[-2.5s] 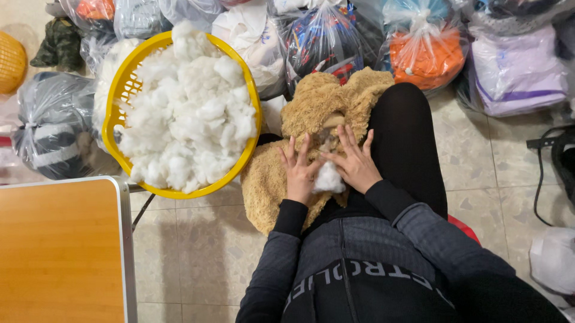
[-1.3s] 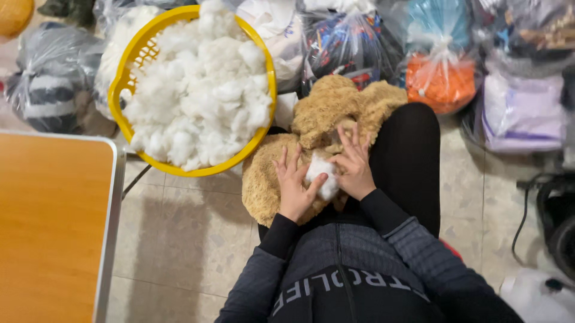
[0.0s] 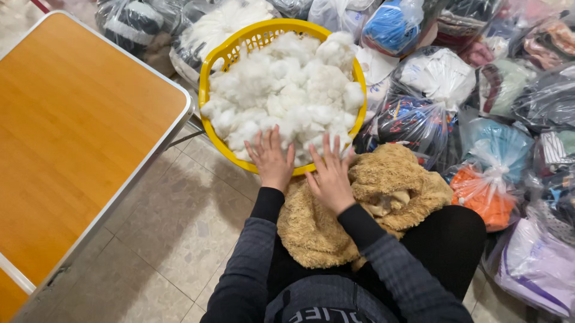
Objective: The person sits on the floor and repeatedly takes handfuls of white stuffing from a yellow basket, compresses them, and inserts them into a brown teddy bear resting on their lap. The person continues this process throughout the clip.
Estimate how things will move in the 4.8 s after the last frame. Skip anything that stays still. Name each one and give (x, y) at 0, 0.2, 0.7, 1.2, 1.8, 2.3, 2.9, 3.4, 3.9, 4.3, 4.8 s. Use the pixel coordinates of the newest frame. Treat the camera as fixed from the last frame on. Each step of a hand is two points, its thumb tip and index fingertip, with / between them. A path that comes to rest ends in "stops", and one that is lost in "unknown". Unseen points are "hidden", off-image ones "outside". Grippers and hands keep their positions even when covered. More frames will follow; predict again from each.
brown teddy bear: (355, 203) (355, 203) (355, 203) (373, 197) (377, 199) (376, 200) (377, 202) (380, 203) (386, 201) (378, 200) (376, 199)
left hand: (292, 145)/(275, 127) (289, 144)/(280, 133) (296, 144)/(285, 136) (326, 159)/(316, 134) (332, 146)/(334, 125) (337, 152)/(352, 124) (357, 136)/(366, 107) (349, 140)/(361, 115) (387, 182)/(397, 169) (381, 210)/(386, 201) (381, 206)/(384, 187)
right hand: (307, 172)/(310, 143) (300, 143)/(292, 116) (309, 151)/(306, 132) (342, 196)/(347, 174) (362, 204)/(370, 181) (361, 207)/(368, 185) (365, 211)/(372, 189) (367, 212)/(373, 190) (389, 214)/(395, 195) (401, 223)/(403, 211) (386, 195)/(393, 194)

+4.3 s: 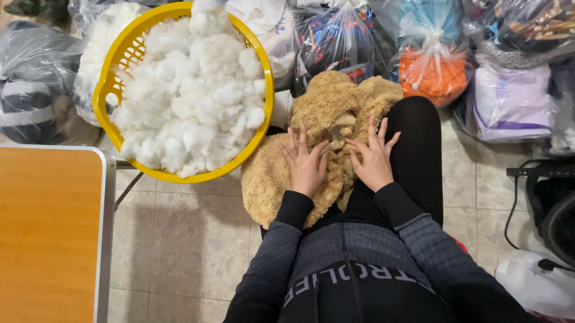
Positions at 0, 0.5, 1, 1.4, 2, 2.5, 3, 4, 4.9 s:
left hand: (327, 153)/(327, 143) (328, 148)/(321, 129) (327, 149)/(312, 126) (327, 148)/(325, 137) (323, 147)/(313, 142) (325, 145)/(323, 141) (329, 138)/(332, 141) (331, 159)/(331, 157) (320, 154)/(331, 141)
right hand: (352, 153)/(348, 142) (330, 134)/(336, 129) (327, 123)/(330, 123) (341, 125)/(344, 124) (354, 146)/(354, 149) (358, 149)/(353, 152) (349, 154)/(352, 151) (341, 113)/(338, 109) (344, 150)/(350, 152)

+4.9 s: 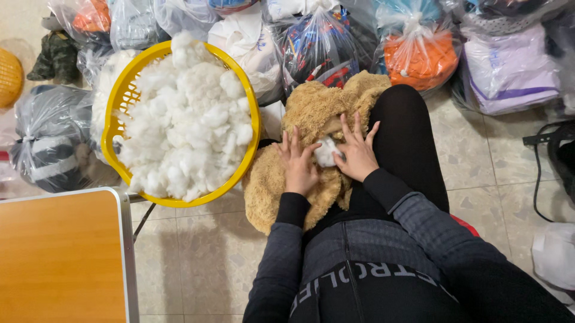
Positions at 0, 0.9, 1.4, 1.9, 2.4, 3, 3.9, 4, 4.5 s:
large white stuffing clump: (325, 152) (331, 167) (328, 150) (329, 153) (329, 157) (339, 151) (335, 151) (334, 152) (328, 169)
left hand: (312, 163)/(321, 149) (327, 164)/(328, 159) (319, 163)/(325, 156) (319, 168)/(329, 158) (321, 166)/(330, 157) (310, 137)/(309, 126) (318, 154)/(326, 133) (325, 157)/(339, 139) (312, 186)/(323, 176)
right hand: (335, 155)/(342, 156) (324, 146)/(324, 133) (323, 110)/(322, 99) (319, 89)/(325, 90) (316, 147)/(335, 136) (338, 146)/(344, 141) (339, 172)/(348, 149) (341, 173)/(345, 160) (355, 162)/(336, 149)

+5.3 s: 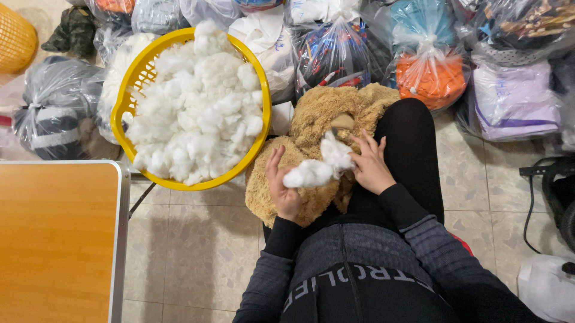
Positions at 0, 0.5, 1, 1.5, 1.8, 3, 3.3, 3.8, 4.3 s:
brown teddy bear: (318, 151) (317, 153) (317, 153) (317, 153) (317, 153) (318, 154) (331, 152) (321, 150) (320, 147)
large white stuffing clump: (322, 167) (329, 174) (317, 173) (283, 160) (225, 150) hidden hidden hidden hidden
left hand: (294, 174)/(300, 170) (339, 193)/(323, 162) (317, 179)/(300, 157) (281, 168)/(267, 159) (220, 157)/(208, 158) (183, 121)/(161, 113) (254, 134)/(234, 119) (325, 156)/(324, 145) (324, 152)/(323, 138)
right hand: (356, 167)/(350, 162) (342, 183)/(337, 179) (332, 191)/(331, 165) (303, 177)/(301, 161) (265, 179)/(263, 166) (275, 182)/(274, 180) (294, 172)/(291, 161) (340, 149)/(342, 144) (332, 123)/(337, 121)

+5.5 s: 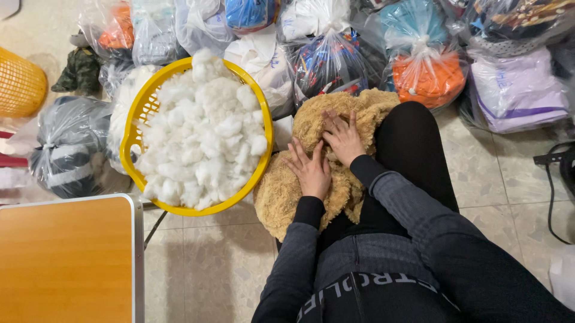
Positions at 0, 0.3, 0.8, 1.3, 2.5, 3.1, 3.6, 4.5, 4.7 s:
small white stuffing clump: hidden hidden (340, 156) (345, 160) (349, 169) (339, 169) (342, 180) (312, 175) (285, 169)
left hand: (326, 158)/(321, 142) (329, 159)/(321, 142) (329, 161)/(319, 148) (335, 163)/(335, 152) (329, 165)/(337, 158) (327, 171)/(334, 164) (334, 188)/(340, 182) (304, 187)/(302, 175) (280, 181)/(268, 168)
right hand: (332, 139)/(329, 133) (332, 135)/(335, 131) (347, 158)/(348, 157) (353, 173)/(351, 174) (335, 120)/(343, 116) (348, 179)/(349, 163) (349, 172)/(340, 161) (322, 178)/(308, 160) (294, 175)/(289, 154)

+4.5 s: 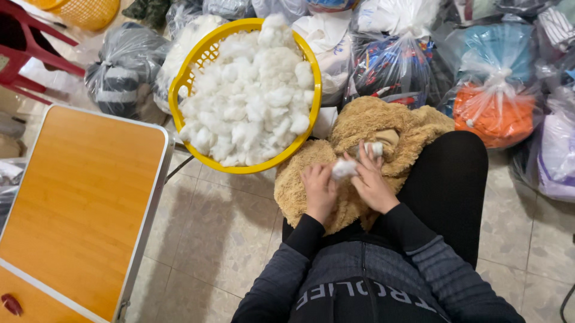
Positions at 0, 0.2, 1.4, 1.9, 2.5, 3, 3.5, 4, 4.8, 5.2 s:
small white stuffing clump: (344, 169) (321, 154) hidden hidden hidden hidden hidden hidden hidden hidden
left hand: (333, 177)/(334, 165) (312, 164)/(306, 148) (287, 151)/(280, 146) (300, 146)/(294, 138) (294, 152)/(294, 141) (364, 160)/(367, 150) (373, 164)/(377, 148) (366, 165)/(369, 164) (379, 155)/(374, 157) (372, 164)/(369, 163)
right hand: (353, 175)/(345, 153) (327, 162)/(329, 141) (297, 146)/(294, 132) (302, 131)/(308, 130) (327, 144)/(327, 142) (384, 162)/(391, 147) (389, 159)/(389, 161) (388, 157)/(390, 147) (387, 155)/(391, 150) (390, 151)/(394, 147)

